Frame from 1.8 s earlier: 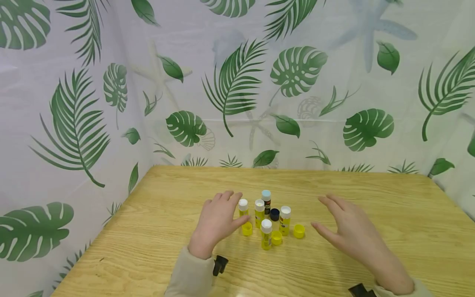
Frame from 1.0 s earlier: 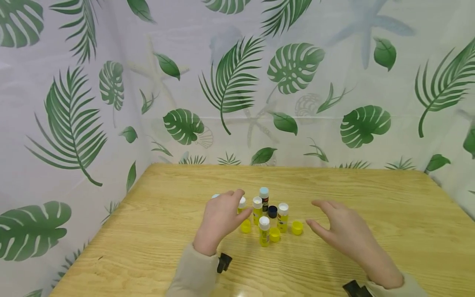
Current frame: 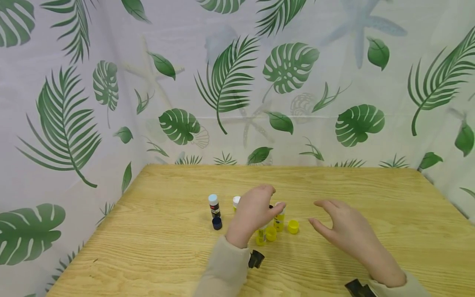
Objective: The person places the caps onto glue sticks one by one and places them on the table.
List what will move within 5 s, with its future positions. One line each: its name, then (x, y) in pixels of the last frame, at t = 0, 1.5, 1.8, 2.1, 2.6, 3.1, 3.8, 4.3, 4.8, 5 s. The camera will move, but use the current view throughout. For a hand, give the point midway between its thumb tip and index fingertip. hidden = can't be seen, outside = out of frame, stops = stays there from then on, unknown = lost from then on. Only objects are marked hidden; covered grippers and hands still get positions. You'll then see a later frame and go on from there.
yellow glue stick: (279, 220) (279, 220) (282, 215) (281, 215) (281, 214) (279, 203) (274, 188) stops
left hand: (283, 195) (287, 207) (286, 209) (285, 210) (284, 209) (284, 199) (280, 186) stops
right hand: (313, 207) (316, 205) (315, 205) (315, 205) (315, 205) (313, 196) (300, 186) (295, 191) (292, 197) (291, 201)

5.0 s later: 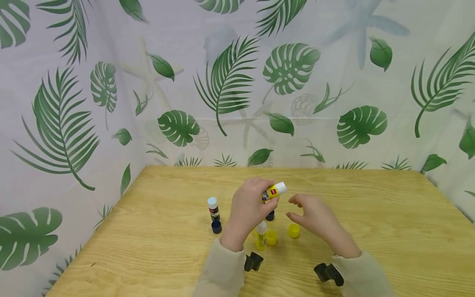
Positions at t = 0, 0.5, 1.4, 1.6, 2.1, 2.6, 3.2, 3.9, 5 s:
yellow glue stick: (271, 193) (272, 194) (279, 200) (277, 204) (276, 210) (274, 211) (272, 211) (270, 208) (265, 203)
yellow glue stick cap: (294, 231) (294, 231) (293, 230) (294, 230) (294, 230) (292, 232) (292, 231) (304, 207) (294, 205)
left hand: (280, 187) (280, 189) (286, 197) (283, 201) (281, 208) (279, 209) (277, 208) (276, 206) (276, 199)
right hand: (292, 204) (291, 213) (293, 225) (294, 224) (296, 226) (296, 229) (297, 226) (299, 203) (294, 201)

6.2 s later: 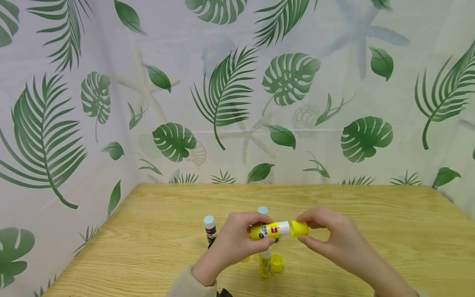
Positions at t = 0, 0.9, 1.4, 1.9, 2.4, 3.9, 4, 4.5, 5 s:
yellow glue stick: (269, 231) (271, 234) (272, 236) (271, 233) (271, 233) (281, 229) (284, 228) (285, 228) (318, 214)
yellow glue stick cap: (299, 229) (295, 231) (294, 234) (293, 230) (293, 229) (296, 217) (297, 214) (297, 214) (324, 200)
left hand: (279, 226) (281, 229) (283, 231) (281, 229) (282, 228) (290, 224) (291, 223) (291, 227) (281, 237)
right hand: (299, 225) (296, 227) (294, 229) (296, 225) (298, 223) (300, 208) (298, 207) (296, 210) (320, 198)

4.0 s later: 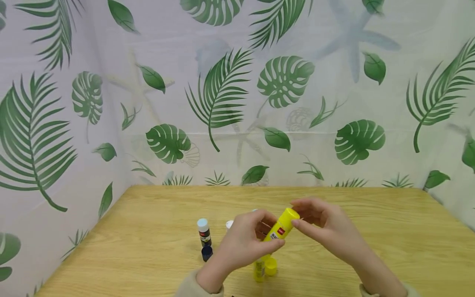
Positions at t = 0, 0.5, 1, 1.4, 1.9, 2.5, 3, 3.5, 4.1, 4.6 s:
yellow glue stick: (278, 230) (278, 231) (311, 216) (325, 217) (334, 220) (334, 227) stops
yellow glue stick cap: (291, 216) (291, 217) (317, 202) (329, 202) (338, 206) (337, 211) stops
left hand: (285, 226) (285, 229) (275, 240) (275, 245) (272, 243) (272, 243) (272, 244) (271, 243) (269, 243) (267, 249)
right hand: (292, 209) (290, 212) (314, 200) (324, 198) (334, 201) (333, 207) (332, 207) (332, 206) (332, 206) (330, 193)

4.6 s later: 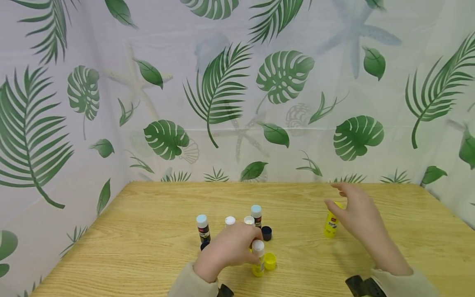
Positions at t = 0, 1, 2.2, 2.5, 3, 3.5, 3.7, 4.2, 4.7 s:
yellow glue stick: (258, 258) (257, 247) (253, 214) (254, 214) (256, 217) (259, 217) (259, 217) stops
yellow glue stick cap: (269, 262) (269, 262) (269, 262) (269, 262) (270, 260) (272, 264) (272, 265) (273, 264) (278, 228)
left hand: (266, 245) (263, 237) (265, 204) (266, 206) (270, 209) (270, 210) (271, 212) stops
right hand: (329, 189) (316, 196) (279, 235) (276, 244) (274, 255) (275, 258) (275, 257) (276, 254) (282, 224)

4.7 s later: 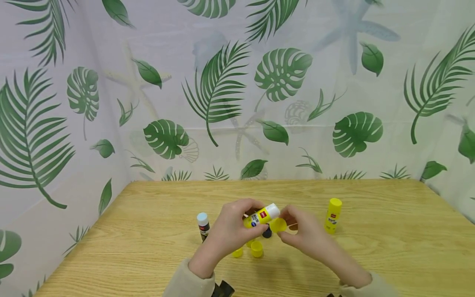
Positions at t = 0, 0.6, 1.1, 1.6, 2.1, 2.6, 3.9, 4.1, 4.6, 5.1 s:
yellow glue stick: (260, 217) (261, 217) (263, 220) (264, 222) (265, 224) (265, 226) (266, 223) (269, 221) (272, 220) (276, 221)
yellow glue stick cap: (278, 225) (280, 223) (285, 220) (288, 219) (288, 217) (285, 220) (284, 218) (287, 215) (291, 210) (292, 207)
left hand: (272, 212) (273, 214) (274, 216) (275, 218) (276, 220) (278, 220) (281, 217) (284, 215) stops
right hand: (282, 221) (283, 218) (284, 215) (287, 214) (289, 212) (286, 213) (285, 210) (288, 210) (291, 204) (290, 201)

